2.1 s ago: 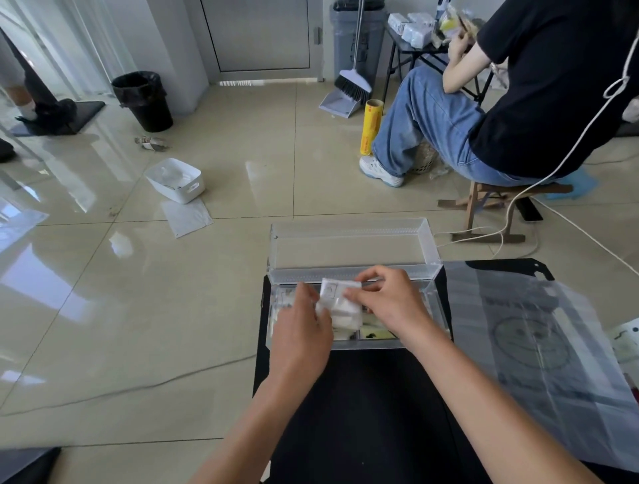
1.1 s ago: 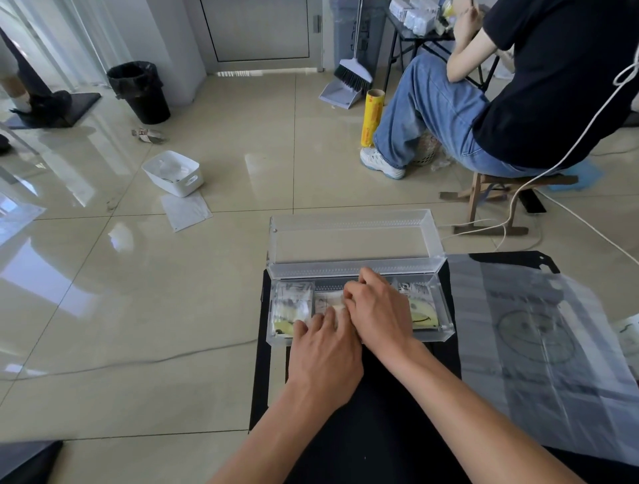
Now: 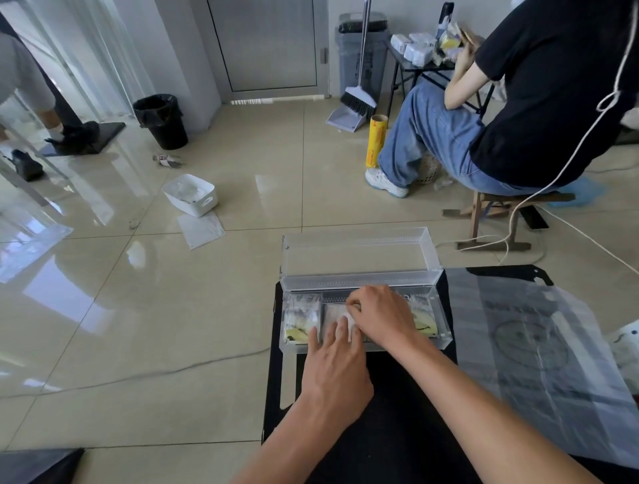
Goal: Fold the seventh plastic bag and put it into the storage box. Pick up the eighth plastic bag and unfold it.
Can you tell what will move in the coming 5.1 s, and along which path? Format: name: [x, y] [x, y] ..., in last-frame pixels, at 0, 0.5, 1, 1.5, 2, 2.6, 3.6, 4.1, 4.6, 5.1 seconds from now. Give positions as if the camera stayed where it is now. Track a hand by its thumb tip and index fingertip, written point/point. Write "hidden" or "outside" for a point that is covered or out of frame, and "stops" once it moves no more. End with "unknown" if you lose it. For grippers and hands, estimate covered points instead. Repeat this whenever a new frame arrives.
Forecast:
small folded white plastic bag: [335, 314] [344, 325] stops
smiley-face printed plastic bag: [533, 351] [533, 351] [539, 367] [443, 455] outside outside outside outside outside [429, 483]
left hand: [354, 361]/[354, 312] [393, 423]/[378, 425] [538, 459]/[482, 471] [427, 427]/[441, 439] outside [292, 471]/outside [316, 475]/[325, 473] [323, 478]/[345, 457] outside/[346, 483] outside/[331, 440]
right hand: [351, 299]/[350, 306] [481, 322]/[490, 324] [529, 398]/[528, 396] outside outside outside outside/[529, 462] outside/[534, 458] outside outside/[553, 445]

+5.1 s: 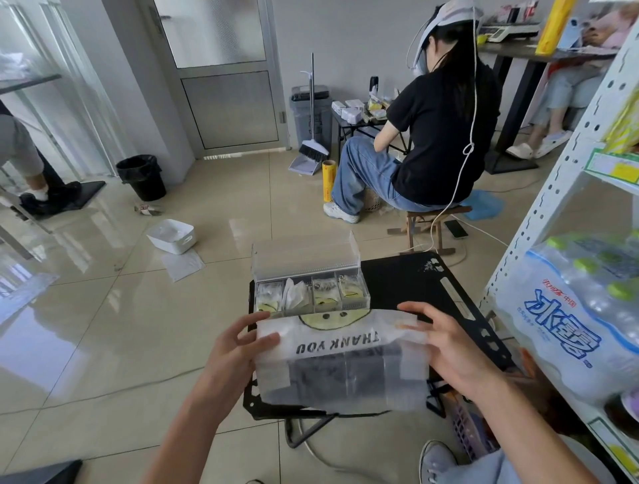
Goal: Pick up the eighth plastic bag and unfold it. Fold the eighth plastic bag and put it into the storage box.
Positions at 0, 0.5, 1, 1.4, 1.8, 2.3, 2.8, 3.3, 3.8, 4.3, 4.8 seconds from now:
smiley-face printed plastic bag: [342, 357] [347, 357] [347, 352] [338, 337] [340, 326] [334, 342] [334, 360] [347, 354] [336, 360] stops
left hand: [282, 340]/[279, 324] [281, 324]/[285, 337] [290, 345]/[299, 349] [283, 346]/[290, 339] [273, 333]/[286, 325] [283, 339]/[281, 327] [283, 364]/[276, 346] [306, 399]/[308, 357] [288, 402]/[297, 359] [337, 386]/[339, 361] [350, 387]/[340, 350]
right hand: [404, 338]/[394, 313] [400, 318]/[396, 317] [398, 335]/[387, 330] [403, 331]/[388, 317] [402, 329]/[388, 316] [386, 331]/[381, 327] [393, 340]/[386, 333] [304, 364]/[299, 342] [371, 345]/[372, 320] [375, 348]/[388, 343] [375, 350]/[383, 355]

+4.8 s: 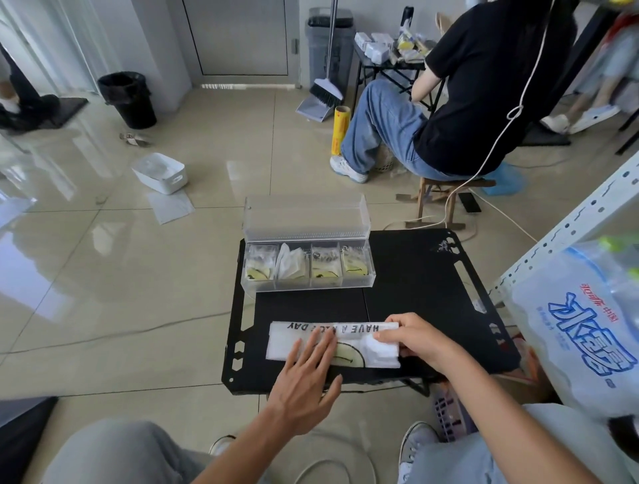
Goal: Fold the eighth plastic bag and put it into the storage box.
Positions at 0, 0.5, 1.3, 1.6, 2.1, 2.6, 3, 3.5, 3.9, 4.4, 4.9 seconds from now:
smiley-face printed plastic bag: [334, 344] [298, 343] [297, 340] [299, 343] [304, 344] [299, 344] [304, 345] [292, 345] [290, 349] [294, 346] [366, 256]
left hand: [341, 375]/[335, 332] [339, 376]/[327, 362] [294, 400]/[279, 352] [281, 394]/[269, 344] [293, 381]/[272, 330] [313, 385]/[303, 335] [312, 386]/[309, 337] [311, 390]/[298, 335] [291, 383]/[272, 323] [290, 396]/[274, 339] [305, 271]/[282, 239]
right hand: [374, 337]/[382, 342] [278, 318]/[300, 303] [282, 339]/[283, 338] [316, 322]/[326, 318] [318, 343]/[326, 331] [317, 326]/[332, 340] [323, 328]/[333, 342] [289, 330]/[301, 340] [292, 327]/[294, 349] [291, 335]/[306, 335] [369, 245]/[377, 254]

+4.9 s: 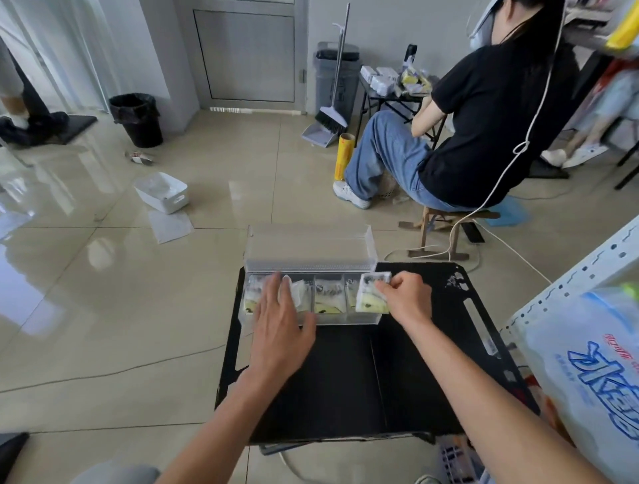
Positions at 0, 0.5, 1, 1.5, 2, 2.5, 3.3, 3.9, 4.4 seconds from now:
smiley-face printed plastic bag: [372, 292] [359, 287] [356, 289] [354, 294] [350, 295] [358, 292] [352, 289] stops
left hand: [309, 309]/[286, 273] [366, 331]/[358, 307] [378, 327]/[366, 298] [375, 330]/[372, 311] [375, 335]/[375, 314] [350, 340]/[356, 296] [322, 309]/[305, 312] [328, 312]/[302, 286] [331, 309]/[305, 284]
right hand: [376, 281]/[385, 291] [359, 288]/[369, 276] [362, 284]/[355, 281] [360, 279]/[356, 286] [361, 292]/[353, 292] [371, 289]/[368, 295] [363, 298]/[353, 293] [363, 310]/[351, 292] [353, 306]/[351, 292]

